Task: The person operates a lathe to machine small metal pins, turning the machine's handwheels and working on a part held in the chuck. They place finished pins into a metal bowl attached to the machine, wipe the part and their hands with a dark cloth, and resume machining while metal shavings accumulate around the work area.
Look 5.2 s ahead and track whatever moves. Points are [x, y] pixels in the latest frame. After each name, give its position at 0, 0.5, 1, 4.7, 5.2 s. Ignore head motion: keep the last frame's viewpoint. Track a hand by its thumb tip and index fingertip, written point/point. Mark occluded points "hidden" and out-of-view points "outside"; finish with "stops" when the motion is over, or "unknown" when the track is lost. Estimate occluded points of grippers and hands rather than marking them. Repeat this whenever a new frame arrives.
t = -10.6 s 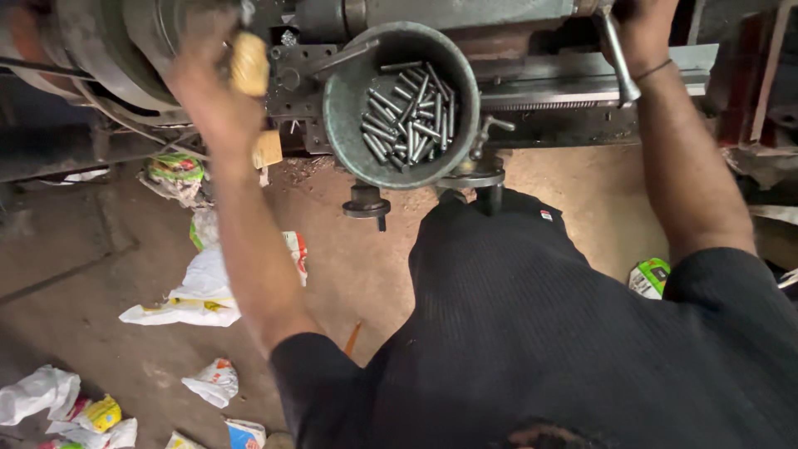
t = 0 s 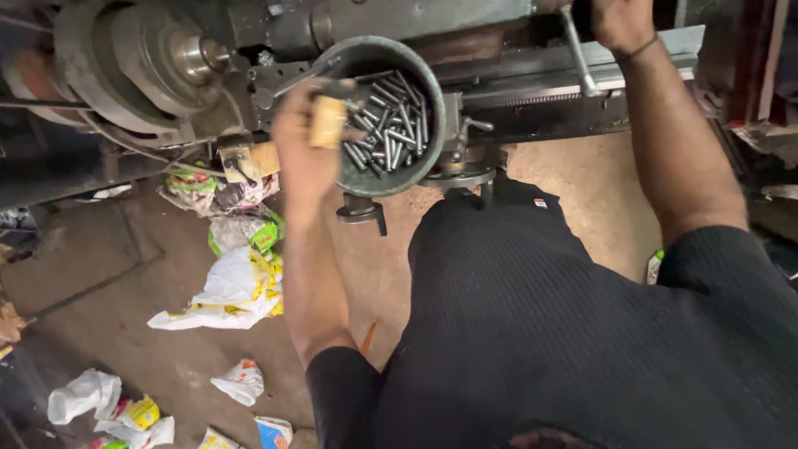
metal tailstock feed lever: hidden [595, 39] [607, 25] hidden hidden
yellow tape strip: [327, 122] [237, 57] [244, 60] [385, 131] [420, 122]
left hand: [332, 106]/[331, 84] [229, 49]/[231, 40] [238, 50]/[234, 49] [385, 138]/[375, 103] [423, 118]/[412, 102]

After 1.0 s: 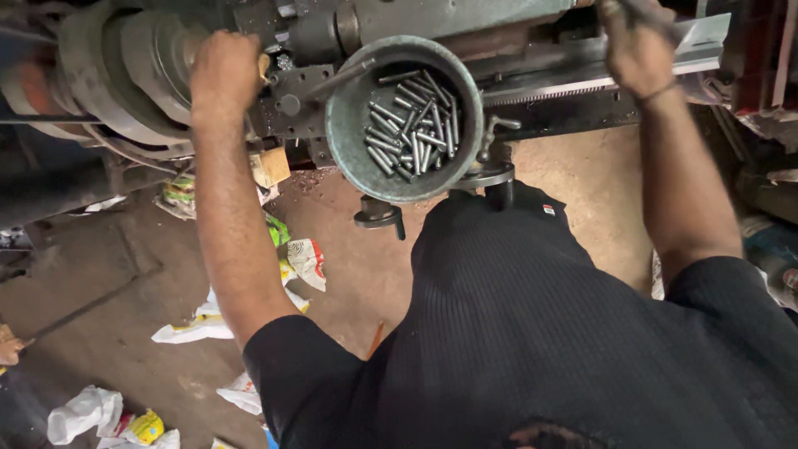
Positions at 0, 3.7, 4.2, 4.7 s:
metal tailstock feed lever: [648, 17] hidden hidden [628, 40]
yellow tape strip: [263, 65] [425, 135] [458, 124] [262, 82]
left hand: [258, 55]/[253, 54] [425, 142]/[415, 106] [461, 120]/[450, 103] [265, 74]/[247, 55]

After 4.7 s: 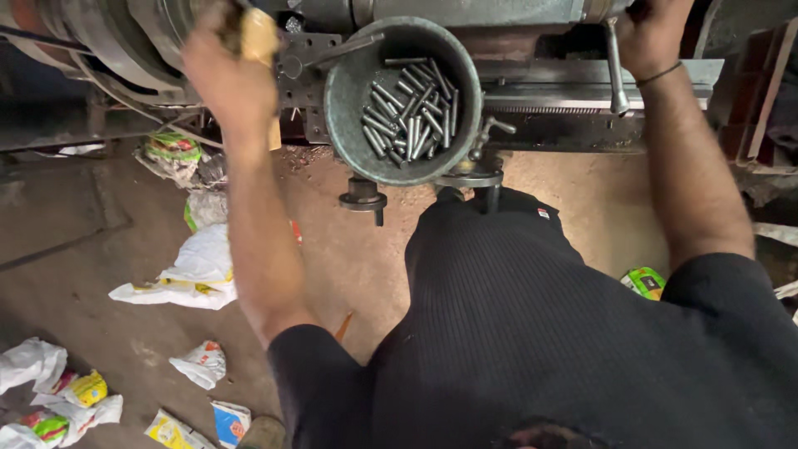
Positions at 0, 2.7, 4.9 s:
yellow tape strip: [258, 37] [343, 218] [439, 106]
left hand: [262, 30]/[247, 7] [348, 208]/[353, 201] [442, 99]/[436, 74]

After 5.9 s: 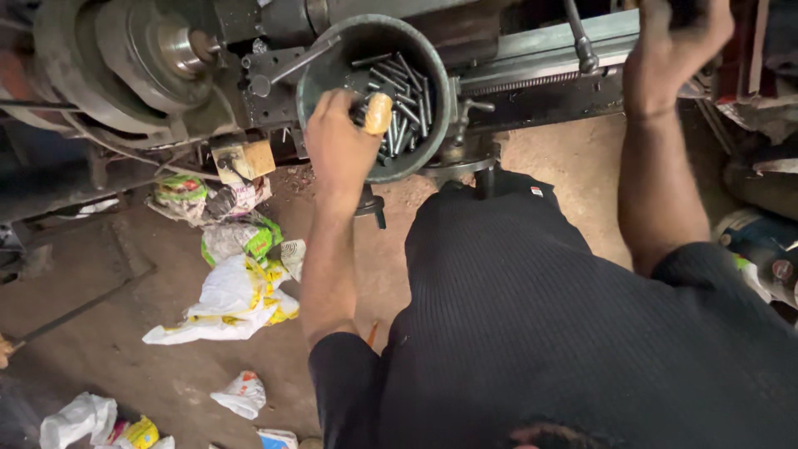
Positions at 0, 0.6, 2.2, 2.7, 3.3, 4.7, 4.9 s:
yellow tape strip: [378, 114] [455, 199] [642, 299] [625, 282] [668, 280] hidden hidden
dark cloth: hidden hidden hidden hidden hidden [449, 226] [439, 211]
left hand: [378, 108]/[358, 98] [465, 181]/[457, 172] [619, 297]/[615, 293] [647, 202]/[639, 197] [670, 238]/[649, 235] [460, 215]/[461, 196] [445, 197]/[438, 189]
right hand: [660, 4]/outside [471, 240]/[474, 222] [698, 295]/[704, 295] [603, 390]/[602, 382] [656, 305]/[715, 305] unknown

